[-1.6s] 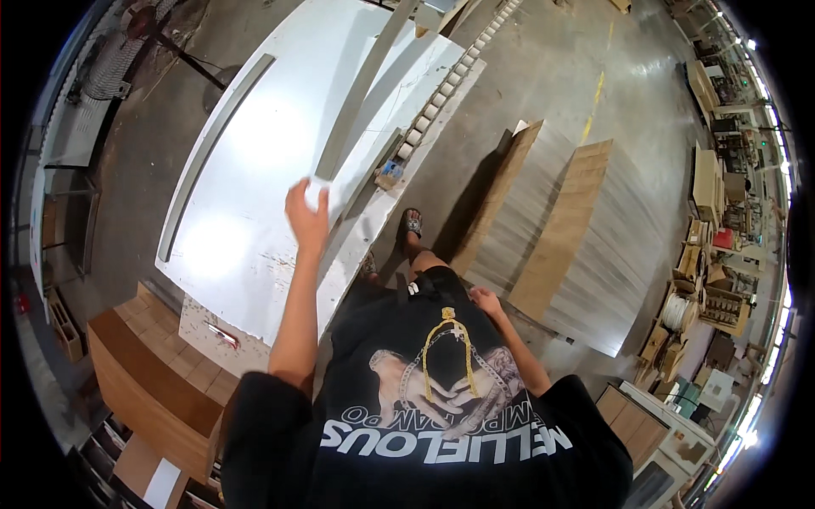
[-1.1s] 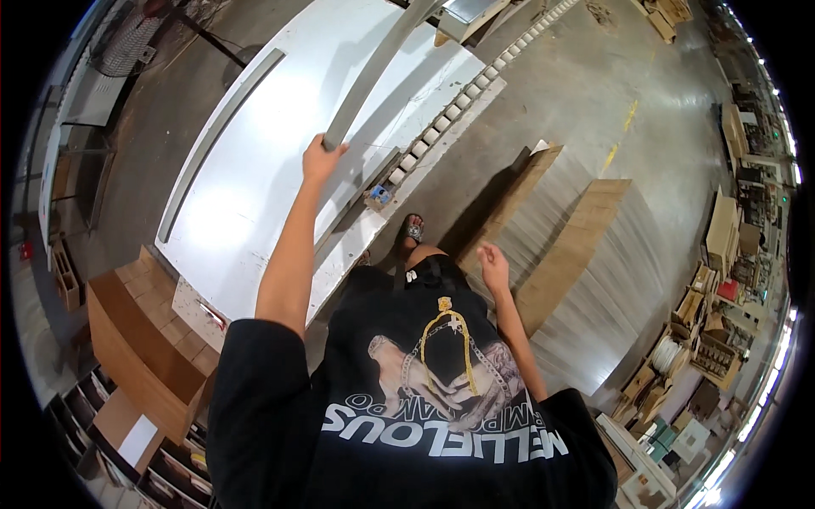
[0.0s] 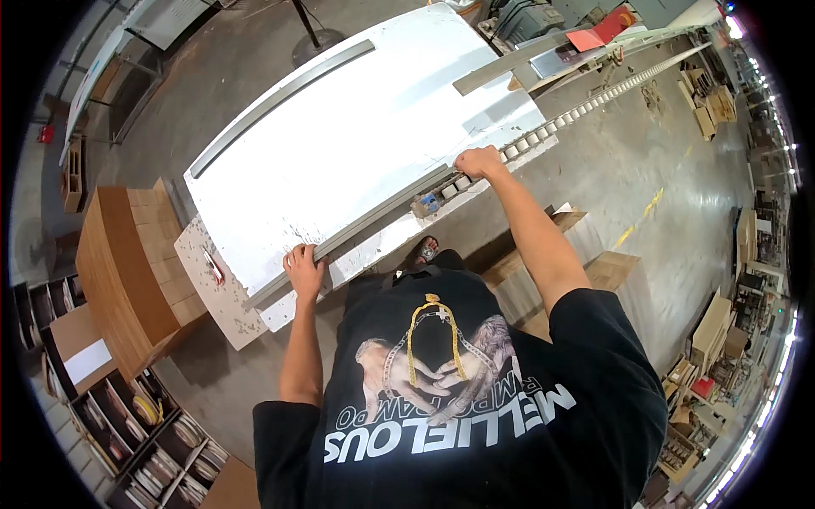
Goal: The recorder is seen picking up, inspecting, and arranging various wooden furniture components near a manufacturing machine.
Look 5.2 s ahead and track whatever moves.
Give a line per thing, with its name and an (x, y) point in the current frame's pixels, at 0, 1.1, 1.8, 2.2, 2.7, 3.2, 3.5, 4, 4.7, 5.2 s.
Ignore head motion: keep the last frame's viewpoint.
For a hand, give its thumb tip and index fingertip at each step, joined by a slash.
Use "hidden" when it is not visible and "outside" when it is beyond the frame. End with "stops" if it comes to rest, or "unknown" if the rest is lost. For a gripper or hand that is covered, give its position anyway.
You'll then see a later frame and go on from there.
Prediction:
bundle of grey wooden strips: (354, 238) (355, 233) (351, 233) (349, 226) (361, 222) (360, 231) stops
long grey wooden strip: (509, 62) (509, 62) (509, 62) (509, 62) (509, 62) (509, 62) (511, 51) (456, 81) (367, 209) (358, 230)
left hand: (324, 260)/(314, 247) (255, 301)/(247, 303) (250, 299)/(247, 301) (248, 292)/(245, 300) (263, 233)/(248, 235) (450, 119)/(435, 98) (454, 108)/(438, 100) (368, 162)/(363, 147) (307, 270)/(281, 244) (327, 259)/(318, 241)
right hand: (461, 163)/(463, 165) (457, 162)/(459, 163) (458, 161)/(459, 164) (453, 165)/(457, 170) (444, 163)/(449, 164) (440, 165)/(446, 162) (441, 163)/(443, 160) (441, 161)/(443, 158) (435, 170)/(442, 153) (364, 258)/(361, 230)

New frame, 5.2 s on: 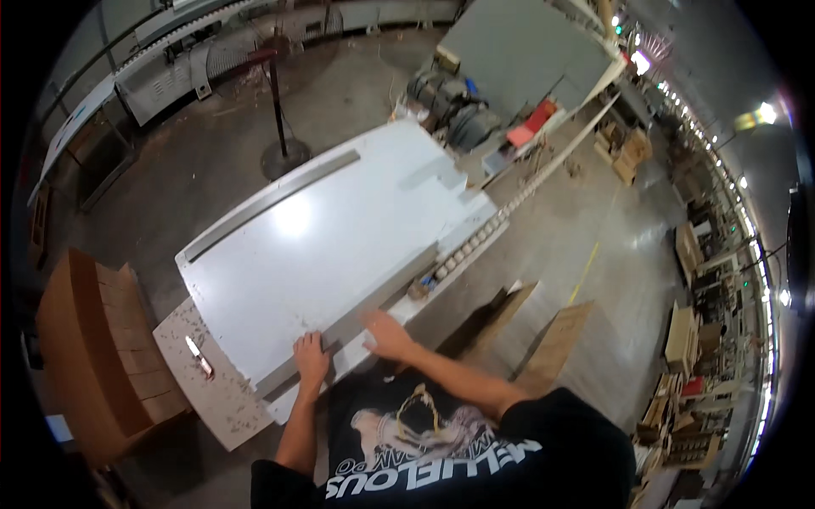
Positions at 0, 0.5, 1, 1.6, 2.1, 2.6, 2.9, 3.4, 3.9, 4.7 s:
long grey wooden strip: hidden (464, 171) (464, 171) (464, 171) (464, 171) (464, 171) (467, 167) (430, 211) (372, 285) (353, 316)
left hand: (328, 351)/(318, 335) (331, 350)/(319, 336) (330, 351)/(317, 337) (330, 350)/(317, 336) (351, 309)/(334, 301) (396, 213)/(395, 224) (416, 206)/(414, 207) (346, 284)/(342, 271) (281, 356)/(278, 346) (288, 380)/(271, 364)
right hand: (367, 344)/(362, 319) (389, 351)/(387, 337) (384, 352)/(382, 339) (441, 351)/(441, 348) (451, 342)/(451, 341) (473, 376)/(469, 380) (480, 370)/(475, 376) (480, 359)/(476, 362) (452, 351)/(451, 351) (368, 316)/(358, 292)

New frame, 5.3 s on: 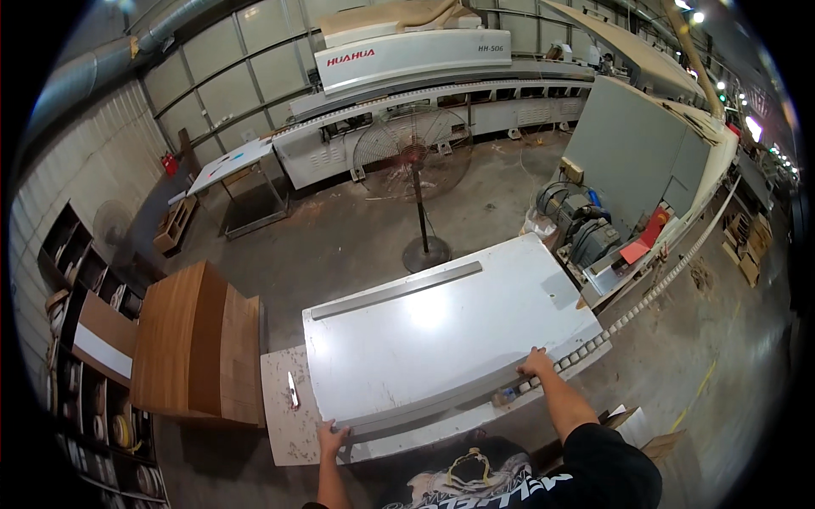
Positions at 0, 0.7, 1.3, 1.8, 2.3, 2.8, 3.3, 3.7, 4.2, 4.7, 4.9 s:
bundle of grey wooden strips: (436, 407) (435, 404) (433, 407) (424, 417) (455, 397) (455, 397) (455, 397) (455, 397) (455, 397) (439, 407) (440, 404)
long grey wooden strip: hidden (571, 285) (571, 285) (571, 285) (571, 285) (571, 285) (607, 299) (506, 336) (476, 358) hidden hidden
left hand: (348, 429)/(331, 421) (340, 428)/(329, 425) (335, 426)/(324, 422) (323, 420)/(313, 415) (435, 373)/(430, 362) (521, 333)/(511, 318) (525, 332)/(517, 320) (396, 391)/(396, 384) (334, 424)/(330, 419) (320, 425)/(312, 422) (314, 425)/(312, 424)
right hand: (516, 369)/(535, 352) (520, 366)/(535, 353) (520, 360)/(532, 357) (511, 358)/(513, 344) (582, 411)/(581, 387) (550, 416)/(555, 403) (554, 426)/(561, 415) (531, 394)/(532, 381) (524, 351)/(529, 337) (522, 357)/(524, 358) (520, 357)/(523, 359)

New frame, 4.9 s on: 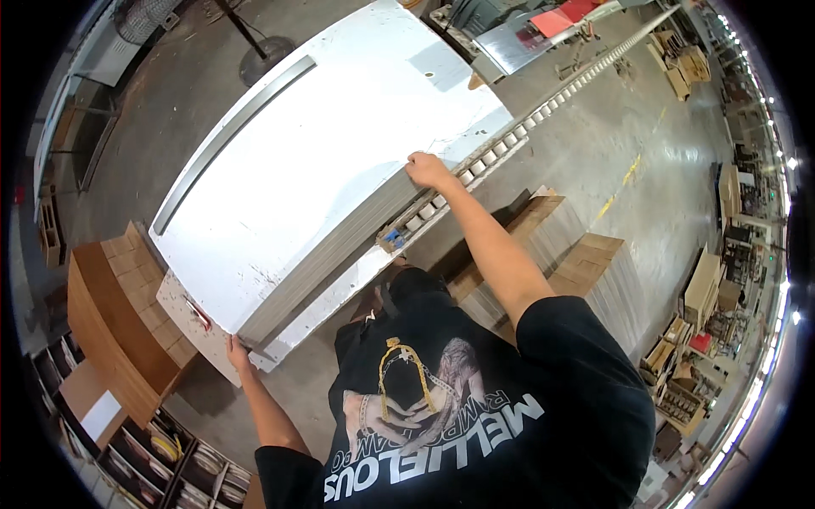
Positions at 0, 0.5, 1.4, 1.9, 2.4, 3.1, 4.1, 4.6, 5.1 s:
bundle of grey wooden strips: (329, 249) (328, 253) (299, 287) (218, 200) (465, 386) (431, 370) (441, 329) stops
left hand: (233, 334)/(231, 330) (233, 335)/(238, 332) (244, 356)/(221, 339) (269, 350)/(250, 314) (321, 374)/(327, 349) (376, 340)/(376, 321) (402, 293)/(398, 288) (414, 305)/(410, 295) (413, 303)/(406, 287)
right hand: (406, 164)/(411, 163) (410, 166)/(415, 160) (311, 277)/(290, 265) (229, 346)/(231, 307) (458, 402)/(470, 388) (450, 378)/(446, 368) (457, 350)/(469, 344) (469, 347)/(477, 337) (464, 349)/(476, 342)

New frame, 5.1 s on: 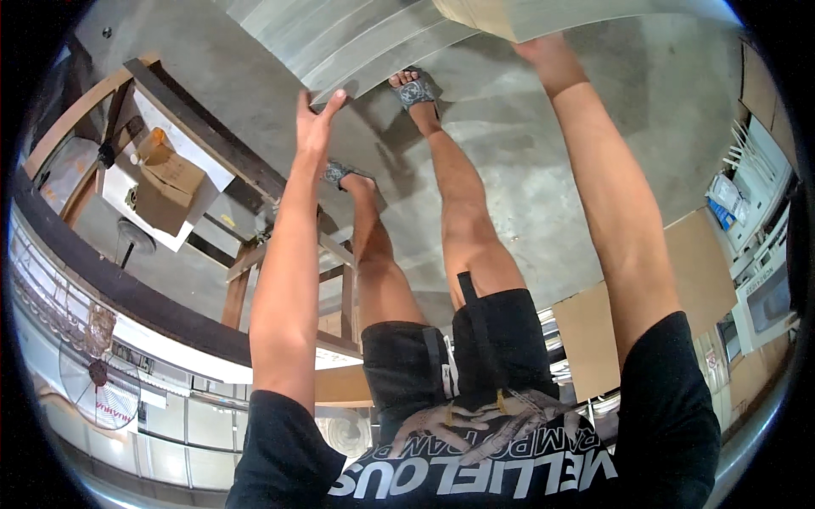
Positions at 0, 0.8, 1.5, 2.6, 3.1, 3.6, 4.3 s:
bundle of grey wooden strips: (427, 42) (461, 24) (474, 11) (461, 33) (463, 33) hidden hidden
left hand: (342, 93)/(320, 91) (317, 132)/(306, 107) (352, 97)/(333, 76) (464, 42)/(438, 28) (470, 42)/(451, 22) (413, 195)/(400, 185) (434, 333)/(431, 329)
right hand: (498, 18)/outside (535, 5)/(515, 1) (517, 5)/(526, 5) outside (614, 8)/outside (541, 92)/(538, 92) (368, 263)/(357, 251)

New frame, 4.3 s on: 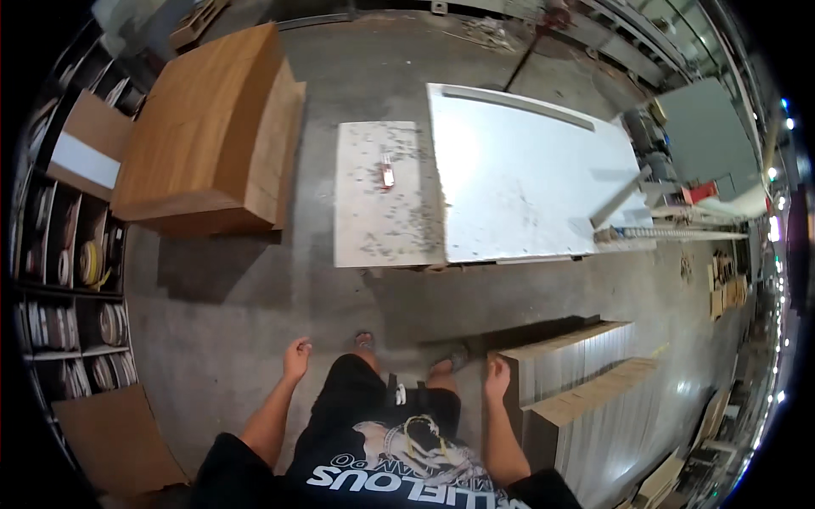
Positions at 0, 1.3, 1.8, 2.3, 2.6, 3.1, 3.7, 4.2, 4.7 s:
long grey wooden strip: hidden hidden hidden hidden (657, 162) (657, 162) (657, 162) (657, 162) (641, 182)
left hand: (311, 348)/(309, 342) (261, 144)/(264, 142) (294, 66)/(297, 66) (320, 33)/(323, 33) (361, 38)/(365, 39) (382, 49)/(384, 51) (422, 52)/(418, 55) (457, 44)/(455, 47) (454, 43)/(452, 45)
right hand: (491, 364)/(496, 360) (447, 253)/(476, 259) (329, 94)/(338, 91) (392, 72)/(398, 73) (399, 81)/(402, 84) (463, 64)/(466, 68) (516, 94)/(517, 98) (599, 153)/(611, 163) (598, 202)/(614, 222)

